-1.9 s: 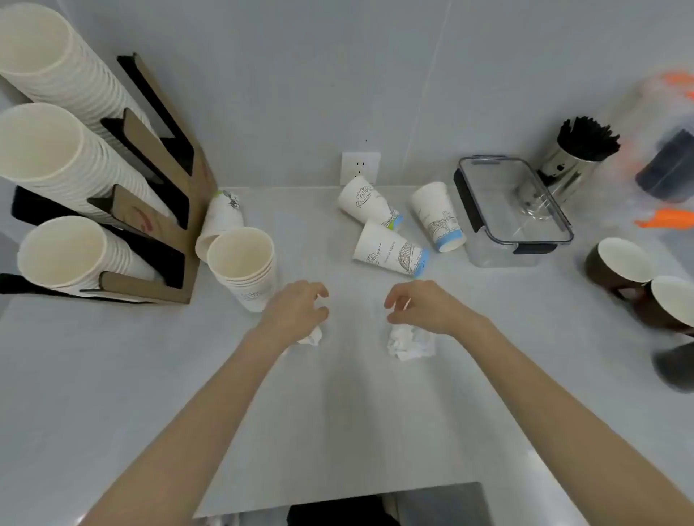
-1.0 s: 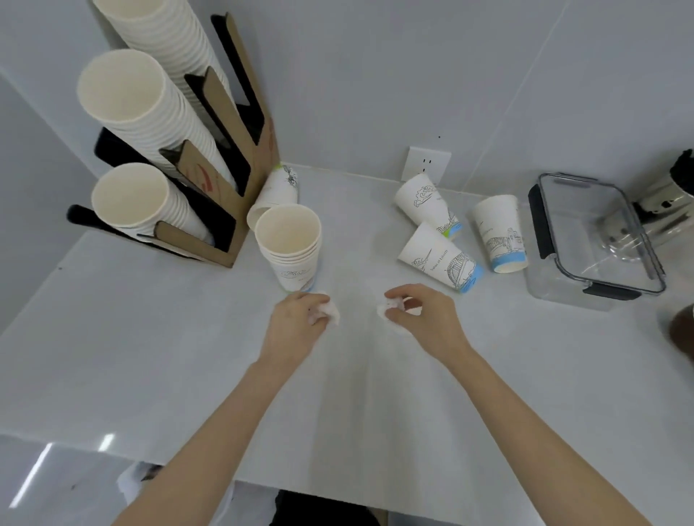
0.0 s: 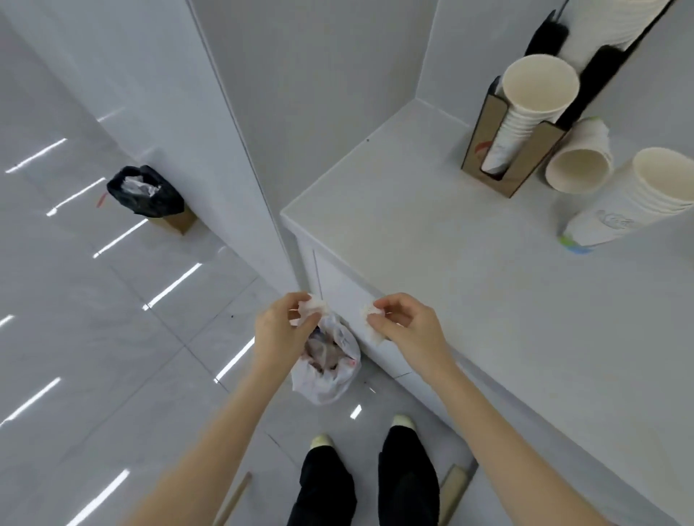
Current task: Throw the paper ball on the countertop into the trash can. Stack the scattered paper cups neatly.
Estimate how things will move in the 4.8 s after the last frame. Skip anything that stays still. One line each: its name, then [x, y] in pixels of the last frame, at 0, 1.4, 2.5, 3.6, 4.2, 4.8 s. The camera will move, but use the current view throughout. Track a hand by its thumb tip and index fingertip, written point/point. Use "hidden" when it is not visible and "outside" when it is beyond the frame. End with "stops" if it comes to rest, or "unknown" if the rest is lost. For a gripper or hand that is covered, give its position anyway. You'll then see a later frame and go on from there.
crumpled white paper ball: [312, 307] [310, 346] hidden hidden hidden hidden
crumpled white paper ball: [373, 324] [325, 353] hidden hidden hidden hidden
short stack of white paper cups: [631, 200] [631, 200] [631, 200] outside [692, 226] [644, 186]
white paper cup with blue base: outside outside outside outside outside [691, 157]
left hand: [318, 314]/[311, 298] [318, 342]/[310, 320] outside outside outside [689, 205]/[670, 123]
right hand: [369, 318]/[373, 311] [332, 337]/[331, 325] outside outside outside outside

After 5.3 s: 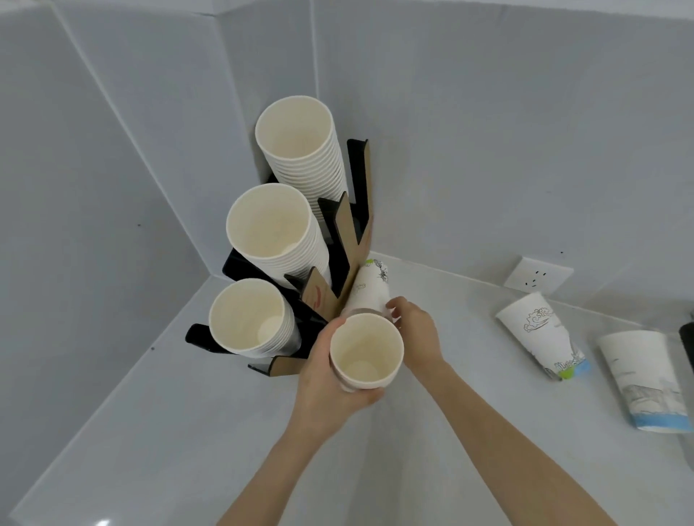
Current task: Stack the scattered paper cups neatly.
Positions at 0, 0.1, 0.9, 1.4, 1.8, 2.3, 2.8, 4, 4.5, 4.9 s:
short stack of white paper cups: [365, 355] [367, 355] [393, 364] [464, 350] [496, 347] [498, 349] [502, 350] [566, 368] [555, 381] [566, 365]
white paper cup with green mark and flower print: [369, 289] [376, 294] [398, 338] hidden hidden hidden hidden hidden hidden hidden
white paper cup with green and blue base: [542, 335] [542, 335] [542, 335] [533, 321] [526, 321] [585, 260] [501, 333] hidden hidden hidden
white paper cup with blue band: [644, 380] [644, 380] [644, 380] [644, 380] [644, 380] [644, 380] [644, 380] [642, 341] [625, 324] [580, 350]
left hand: [386, 394]/[361, 326] [388, 393]/[357, 324] [417, 397]/[381, 323] [488, 398]/[444, 307] [513, 396]/[486, 312] [517, 398]/[495, 321] [528, 396]/[500, 324] [587, 421]/[562, 338] [584, 419]/[566, 339] [584, 418]/[552, 338]
right hand: [389, 318]/[390, 307] [407, 307]/[403, 302] [437, 311]/[433, 328] [545, 341]/[553, 320] [524, 353]/[561, 334] [557, 305]/[578, 261] [502, 373]/[546, 302] [620, 369]/[675, 364] [585, 380]/[612, 326] [578, 372]/[626, 317]

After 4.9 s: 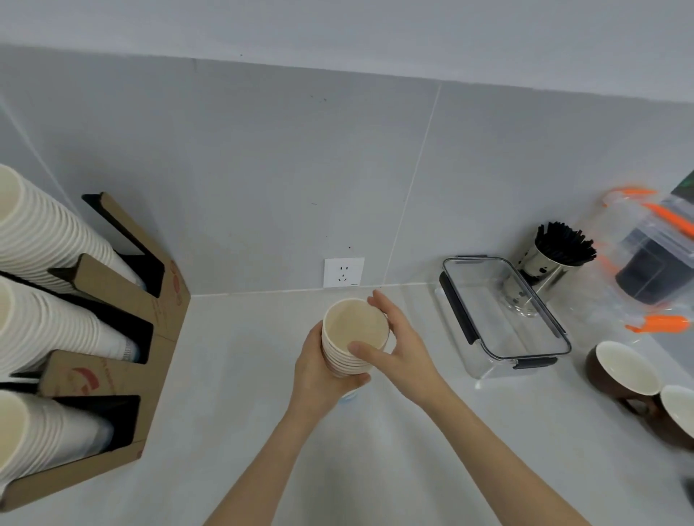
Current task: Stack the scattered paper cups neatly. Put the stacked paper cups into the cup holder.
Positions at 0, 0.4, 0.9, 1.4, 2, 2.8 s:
short stack of white paper cups: [354, 342] [337, 349] [99, 398] outside outside outside
left hand: [372, 379]/[338, 324] [359, 384]/[321, 327] [197, 441]/outside unknown
right hand: [347, 347]/[372, 290] [365, 319]/[362, 296] [202, 286]/[178, 300] outside outside outside

